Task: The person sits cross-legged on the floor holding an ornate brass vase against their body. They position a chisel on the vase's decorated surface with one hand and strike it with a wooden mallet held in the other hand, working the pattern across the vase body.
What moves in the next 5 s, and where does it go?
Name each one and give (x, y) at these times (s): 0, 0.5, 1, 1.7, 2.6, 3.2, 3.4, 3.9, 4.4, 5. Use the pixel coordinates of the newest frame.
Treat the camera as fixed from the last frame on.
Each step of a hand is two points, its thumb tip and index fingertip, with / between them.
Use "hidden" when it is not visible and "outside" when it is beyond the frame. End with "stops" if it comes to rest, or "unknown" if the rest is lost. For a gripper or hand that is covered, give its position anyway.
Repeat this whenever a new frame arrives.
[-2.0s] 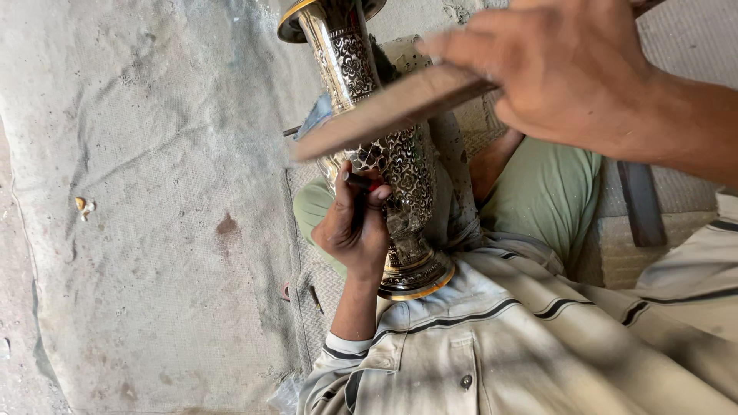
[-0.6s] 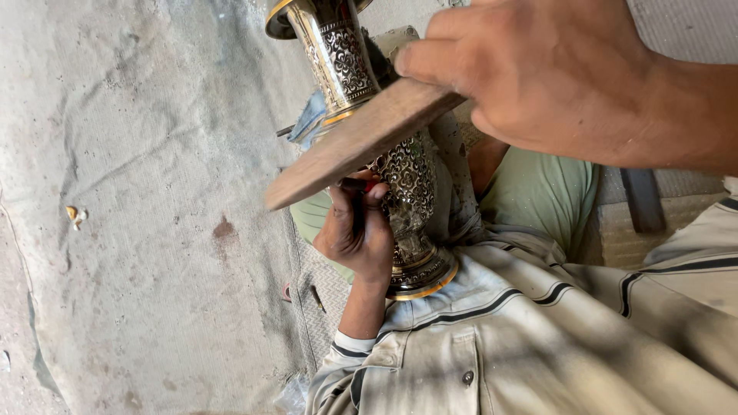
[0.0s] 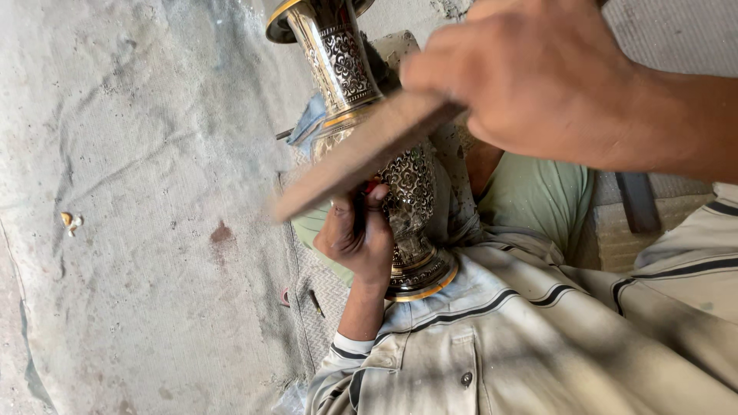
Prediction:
wooden mallet stick: (415, 111) (403, 117) (416, 100) (289, 332) (428, 153) (434, 127) (469, 113) (443, 131) (430, 144) (384, 108)
metal chisel with red band: (371, 186) (362, 182) (346, 174) (274, 195) (360, 178) (354, 187) (354, 191) (346, 196) (352, 211) (344, 201)
left hand: (369, 185)/(361, 170) (366, 184)/(341, 163) (351, 178)/(323, 157) (287, 200)/(248, 173) (355, 195)/(351, 160) (349, 206)/(351, 170) (349, 211)/(352, 175) (343, 210)/(340, 176) (345, 205)/(340, 186) (344, 209)/(331, 184)
right hand: (461, 91)/(426, 84) (435, 87)/(405, 85) (435, 77)/(423, 70) (453, 392)/(408, 358) (460, 180)/(461, 148) (449, 145)/(445, 121) (461, 146)/(451, 130) (484, 138)/(457, 112) (466, 133)/(427, 99) (464, 132)/(426, 110)

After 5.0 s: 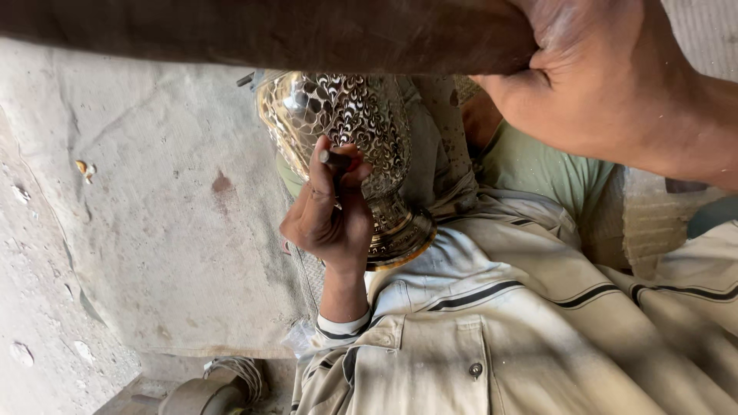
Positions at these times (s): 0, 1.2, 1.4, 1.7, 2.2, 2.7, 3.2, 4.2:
wooden mallet stick: (381, 32) (411, 85) (434, 74) (427, 19) (367, 51) outside (363, 40) (349, 24)
metal chisel with red band: (338, 159) (351, 158) (345, 150) (339, 141) (337, 151) (335, 142) (328, 144) (325, 134)
left hand: (341, 167)/(317, 140) (349, 165)/(322, 137) (348, 169)/(327, 134) (347, 161)/(320, 119) (345, 167)/(314, 130) (340, 153)/(307, 122) (337, 152)/(302, 119) (333, 149)/(290, 110)
right hand: (494, 68)/(440, 34) (478, 81)/(436, 51) (497, 69)/(475, 50) (480, 41)/(446, 13) (487, 42)/(420, 7) (472, 36)/(481, 3) (457, 37)/(462, 3) outside

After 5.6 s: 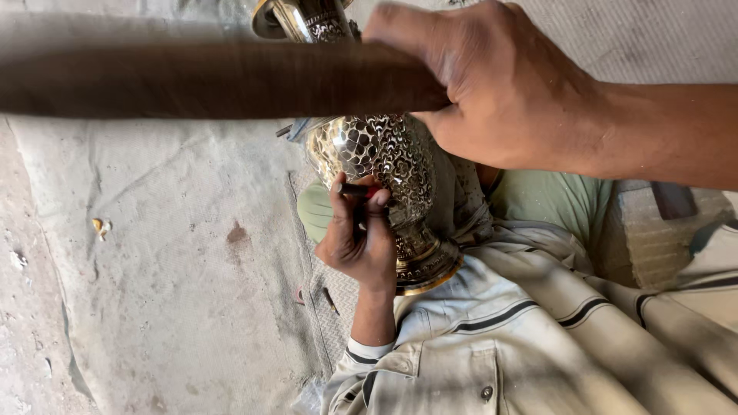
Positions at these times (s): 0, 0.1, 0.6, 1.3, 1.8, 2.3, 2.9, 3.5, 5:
wooden mallet stick: (311, 81) (395, 125) (421, 79) (384, 102) (337, 97) (385, 105) (371, 89) (339, 56) (441, 130)
metal chisel with red band: (362, 190) (363, 193) (363, 185) (363, 180) (367, 184) (370, 175) (356, 162) (325, 161) (355, 171)
left hand: (372, 191)/(341, 170) (373, 191)/(332, 176) (374, 187)/(339, 163) (368, 185)/(335, 167) (374, 188)/(341, 166) (377, 183)/(347, 154) (372, 165)/(337, 142) (341, 166)/(302, 149) (354, 181)/(351, 155)
right hand: (425, 106)/(399, 92) (440, 96)/(412, 99) (457, 71)/(422, 55) (442, 67)/(403, 62) (456, 82)/(407, 79) (453, 79)/(405, 57) (446, 60)/(410, 55) (420, 36)/(418, 49) (478, 130)/(477, 108)

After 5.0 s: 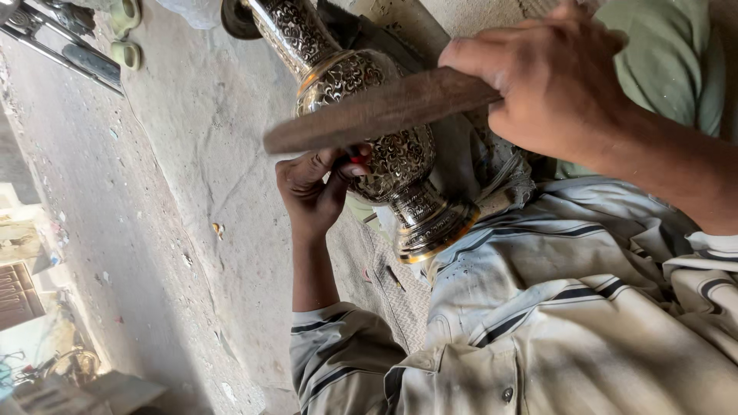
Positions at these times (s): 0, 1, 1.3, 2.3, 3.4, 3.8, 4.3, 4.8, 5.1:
wooden mallet stick: (427, 97) (450, 42) (455, 96) (489, 73) (481, 81) (486, 87) (480, 89) (496, 95) (521, 67)
metal chisel with red band: (353, 156) (357, 154) (357, 156) (386, 137) (378, 141) (371, 142) (399, 140) stops
left hand: (359, 165)/(340, 141) (365, 165)/(353, 130) (364, 166)/(362, 147) (375, 161)/(384, 107) (379, 162)/(375, 106) (380, 157)/(372, 108) (376, 165)/(401, 112) stops
right hand: (473, 86)/(458, 63) (498, 88)/(493, 65) (517, 100)/(495, 63) (550, 76)/(527, 42) (527, 107)/(526, 73) (566, 89)/(534, 56) (531, 111)/(526, 66) (533, 99)/(540, 65) (533, 113)/(538, 87)

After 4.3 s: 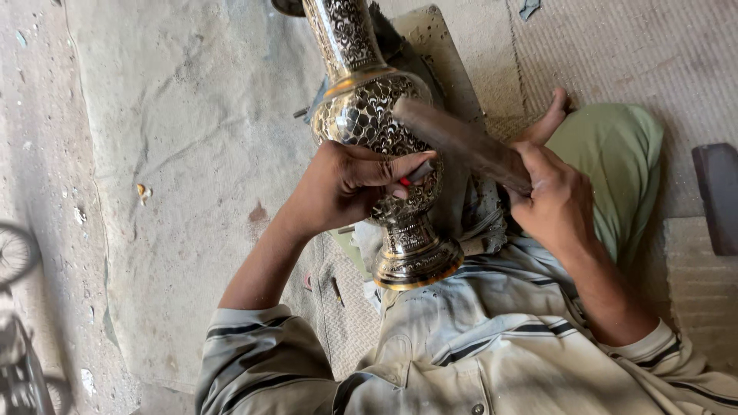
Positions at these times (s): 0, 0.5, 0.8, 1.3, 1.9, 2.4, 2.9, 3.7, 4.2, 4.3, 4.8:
wooden mallet stick: (475, 150) (489, 160) (513, 145) (485, 176) (487, 170) (486, 175) (513, 163) (597, 171) (547, 151) (509, 150) (511, 152)
metal chisel with red band: (414, 176) (412, 175) (408, 177) (402, 181) (403, 180) (406, 178) (407, 177) (431, 190) (411, 176) (408, 182) (424, 197)
left hand: (383, 189)/(428, 156) (376, 192)/(423, 154) (374, 191)/(419, 156) (373, 191)/(417, 169) (373, 190)/(419, 159) (373, 190)/(421, 160) (368, 193)/(421, 162) (389, 194)/(439, 179) (391, 194)/(423, 152) (374, 201)/(417, 162) (387, 210)/(419, 200)
right hand: (508, 180)/(516, 145) (515, 173)/(528, 150) (512, 183)/(522, 165) (511, 188)/(518, 171) (510, 189)/(519, 168) (513, 193)/(512, 163) (511, 189)/(518, 170) (504, 184)/(521, 170) (501, 188)/(516, 175) (501, 189)/(523, 171) (542, 175)/(544, 142)

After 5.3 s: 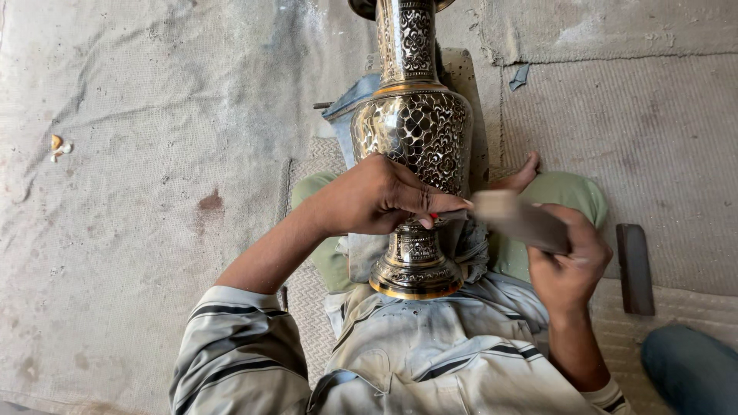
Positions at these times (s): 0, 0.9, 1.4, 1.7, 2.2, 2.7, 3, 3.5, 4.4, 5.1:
wooden mallet stick: (528, 224) (572, 233) (525, 230) (579, 240) (520, 229) (595, 224) (510, 187) (508, 214) (610, 248) (520, 208)
left hand: (396, 221)/(433, 220) (416, 224)/(459, 213) (414, 218)/(439, 217) (415, 219)/(448, 215) (419, 217)/(460, 205) (419, 217)/(447, 211) (431, 222)/(443, 211) (428, 224)/(437, 215) (423, 222)/(441, 217) (414, 216)/(473, 196)
right hand: (529, 225)/(539, 210) (526, 229)/(549, 211) (523, 231)/(536, 217) (526, 227)/(548, 215) (524, 229)/(533, 220) (528, 219)/(540, 211) (515, 206)/(529, 188) (514, 219)/(521, 209) (513, 214)/(533, 207) (522, 215)/(532, 202)

